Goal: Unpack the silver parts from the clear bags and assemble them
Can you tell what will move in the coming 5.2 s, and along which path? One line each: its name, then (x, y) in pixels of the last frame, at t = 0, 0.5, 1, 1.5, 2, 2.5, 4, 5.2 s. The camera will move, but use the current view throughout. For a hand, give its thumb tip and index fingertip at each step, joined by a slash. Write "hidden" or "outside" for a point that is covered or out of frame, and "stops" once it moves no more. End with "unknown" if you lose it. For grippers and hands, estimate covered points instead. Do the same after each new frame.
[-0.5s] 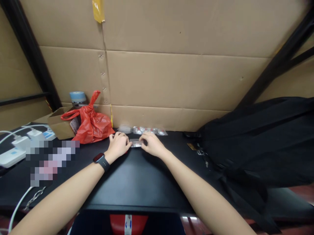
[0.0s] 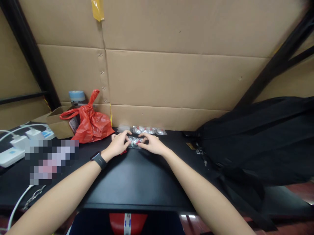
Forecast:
clear bag with silver parts: (135, 142) (149, 132) (151, 130) (153, 131) hidden hidden hidden hidden
round silver disc: hidden (158, 144) (158, 144) (157, 143) (150, 138) (138, 137) (138, 139) (137, 141)
small red plastic piece: hidden hidden hidden hidden (130, 141) (136, 138) (138, 140) hidden
left hand: (151, 142)/(153, 136) (151, 139)/(151, 133) (144, 137)/(145, 136) (147, 150)/(146, 151) (151, 139)/(150, 142) (156, 138)/(155, 137) (159, 141)/(159, 141) (158, 141)/(150, 133)
right hand: (161, 145)/(160, 138) (174, 134)/(175, 128) (179, 133)/(177, 132) (178, 151)/(174, 143) (168, 143)/(167, 136) (160, 145)/(160, 132) (160, 147)/(159, 134) (158, 151)/(159, 135)

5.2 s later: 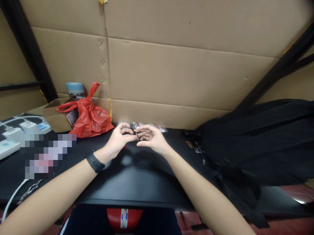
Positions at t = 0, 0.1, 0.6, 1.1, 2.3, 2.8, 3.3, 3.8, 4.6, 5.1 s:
round silver disc: (137, 136) (136, 137) (136, 135) (137, 133) (138, 133) (134, 134) (135, 137) (133, 142) stops
round silver disc: (155, 143) (155, 143) (155, 143) (155, 143) (155, 143) (155, 143) (155, 143) (154, 141) (151, 131) (134, 132)
small red plastic piece: hidden hidden hidden (137, 132) hidden hidden (135, 135) (134, 141) stops
left hand: (159, 138)/(151, 128) (158, 138)/(152, 131) (159, 136)/(153, 131) (158, 135)/(156, 131) (156, 134)/(154, 130) (158, 138)/(158, 133) (157, 137)/(157, 138) (147, 140)/(148, 140) (150, 135)/(149, 138) (155, 133)/(156, 134)
right hand: (159, 148)/(159, 132) (159, 148)/(159, 133) (156, 145)/(161, 133) (159, 136)/(163, 131) (159, 135)/(159, 136) (160, 134)/(161, 137) (167, 137)/(169, 135) (176, 147)/(173, 139) (169, 140)/(168, 132) (155, 141)/(157, 131)

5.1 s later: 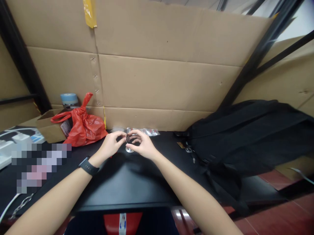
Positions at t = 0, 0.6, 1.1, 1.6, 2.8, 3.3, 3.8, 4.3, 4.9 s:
round silver disc: (129, 138) (129, 138) (133, 173) (123, 176) (128, 167) (128, 169) (125, 161) (131, 151) (127, 149)
left hand: (148, 138)/(149, 139) (147, 138)/(148, 138) (151, 142)/(151, 142) (140, 142)/(139, 143) (140, 146)/(140, 147) (140, 145)/(139, 146) (139, 144)/(139, 145) (141, 143)/(142, 144) (146, 146)/(147, 147)
right hand: (148, 146)/(150, 136) (147, 144)/(152, 140) (156, 133)/(157, 136) (152, 183)/(146, 172) (158, 167)/(151, 160) (156, 166)/(151, 161) (154, 163)/(152, 156) (157, 156)/(155, 149) (156, 153)/(153, 145)

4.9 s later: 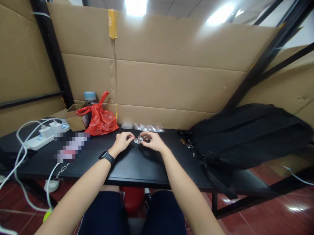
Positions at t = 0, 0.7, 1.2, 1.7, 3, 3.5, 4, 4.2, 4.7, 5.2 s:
round silver disc: (137, 141) (137, 141) (137, 141) (137, 141) (137, 141) (138, 142) (135, 130) (136, 132) (137, 131) (148, 129)
round silver disc: (140, 138) (136, 137) (137, 138) (140, 140) (143, 147) (144, 147) (139, 131) (138, 133) (138, 131) (149, 129)
left hand: (155, 138)/(156, 139) (157, 138)/(157, 139) (156, 138)/(157, 138) (160, 140)/(161, 140) (155, 141)/(157, 137) (158, 140)/(160, 141) (155, 131)/(155, 132) (157, 132)/(157, 133) (155, 133)/(155, 132) (149, 132)/(151, 130)
right hand: (163, 143)/(162, 136) (157, 142)/(157, 135) (157, 140)/(159, 137) (162, 134)/(162, 140) (168, 146)/(167, 147) (169, 146)/(166, 148) (159, 133)/(160, 134) (158, 131)/(160, 132) (158, 134)/(157, 128) (165, 131)/(166, 127)

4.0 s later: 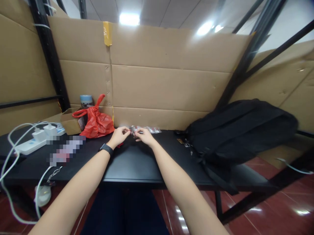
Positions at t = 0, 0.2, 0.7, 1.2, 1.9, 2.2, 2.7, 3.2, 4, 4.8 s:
round silver disc: (132, 132) (132, 135) (133, 134) (144, 132) (144, 132) (145, 132) (148, 131) (149, 133) (143, 136) (138, 140)
round silver disc: (136, 134) (135, 136) (135, 134) (146, 132) (146, 133) (146, 133) (149, 131) (151, 133) (146, 136) (139, 140)
small clear plastic bag: hidden hidden hidden (126, 129) (126, 129) (127, 130) (134, 129) (140, 140) (137, 137) (136, 139)
left hand: (152, 133)/(152, 134) (153, 134)/(153, 135) (151, 135)/(152, 135) (146, 135)/(148, 133) (147, 135)/(148, 136) (146, 135)/(148, 135) (150, 131)/(153, 130) (158, 146)/(158, 146) (159, 149)/(160, 142) (157, 151)/(160, 146)
right hand: (156, 135)/(157, 136) (154, 133)/(157, 134) (155, 135)/(154, 130) (161, 133)/(162, 129) (162, 134)/(162, 130) (161, 134)/(162, 130) (164, 132)/(165, 128) (166, 137)/(165, 130) (162, 141)/(162, 137) (161, 144)/(164, 144)

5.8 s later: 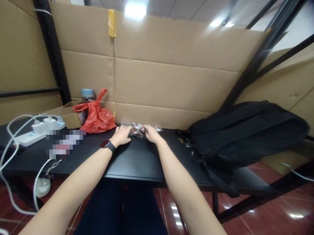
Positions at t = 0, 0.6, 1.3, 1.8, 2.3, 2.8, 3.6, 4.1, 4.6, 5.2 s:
round silver disc: (137, 133) (137, 133) (137, 131) (138, 130) (152, 130) hidden hidden hidden hidden hidden
round silver disc: (139, 133) (139, 133) (139, 131) (140, 129) (154, 130) hidden hidden hidden hidden hidden
small clear plastic bag: (137, 133) (137, 133) (138, 133) (138, 130) (152, 130) (149, 129) (149, 129) hidden hidden hidden
small clear plastic bag: hidden hidden hidden hidden (129, 124) (127, 129) (133, 135) stops
round silver disc: (152, 138) (152, 138) (152, 138) (152, 138) (152, 138) (151, 138) (150, 137) (149, 131) (144, 128) (134, 126)
left hand: (151, 139)/(154, 132) (153, 134)/(152, 138) (156, 136)/(155, 137) (154, 133)/(153, 135) (147, 131)/(146, 127) (145, 130)/(146, 127) (140, 135)/(143, 134) (144, 139)/(143, 139) (147, 130)/(147, 132) (152, 126)/(152, 129)
right hand: (166, 132)/(161, 131) (161, 135)/(163, 139) (159, 138)/(156, 135) (160, 135)/(159, 129) (177, 133)/(178, 128) (169, 139)/(171, 134) (168, 141)/(170, 135) (165, 136)/(167, 132) (160, 130)/(161, 127) (152, 132)/(156, 124)

